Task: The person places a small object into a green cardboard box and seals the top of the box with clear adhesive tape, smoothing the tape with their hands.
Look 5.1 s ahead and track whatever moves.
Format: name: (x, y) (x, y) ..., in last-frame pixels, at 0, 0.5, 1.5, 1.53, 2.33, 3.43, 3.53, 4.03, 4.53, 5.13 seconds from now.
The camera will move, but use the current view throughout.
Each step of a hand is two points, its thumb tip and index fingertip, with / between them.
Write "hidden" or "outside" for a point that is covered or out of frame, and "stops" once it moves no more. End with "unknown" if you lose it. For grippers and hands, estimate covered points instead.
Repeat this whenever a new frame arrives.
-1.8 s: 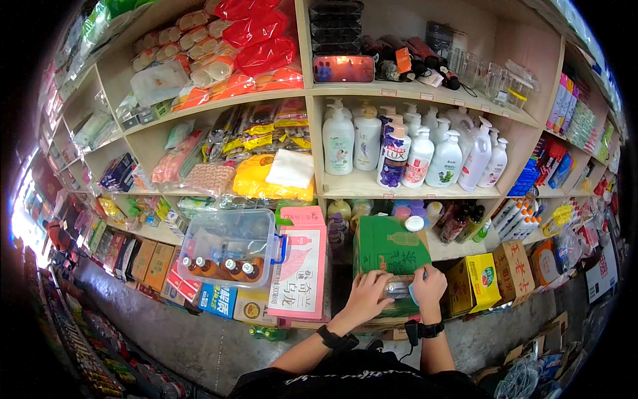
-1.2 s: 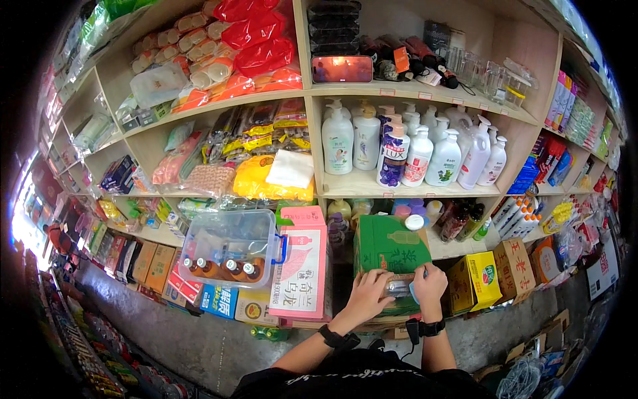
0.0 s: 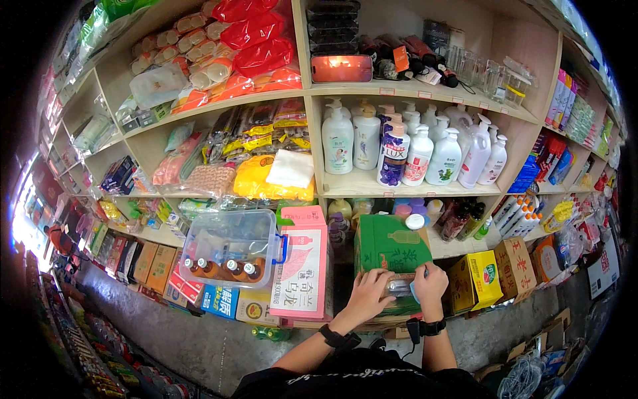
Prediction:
right hand: (422, 262)/(422, 265) (422, 262)/(422, 267) (421, 263)/(422, 267) (421, 263)/(422, 267) (422, 262)/(423, 268) (394, 270)/(398, 273) (396, 269)/(400, 273) (412, 264)/(414, 271) (415, 266)/(416, 272) (423, 266)/(424, 270)

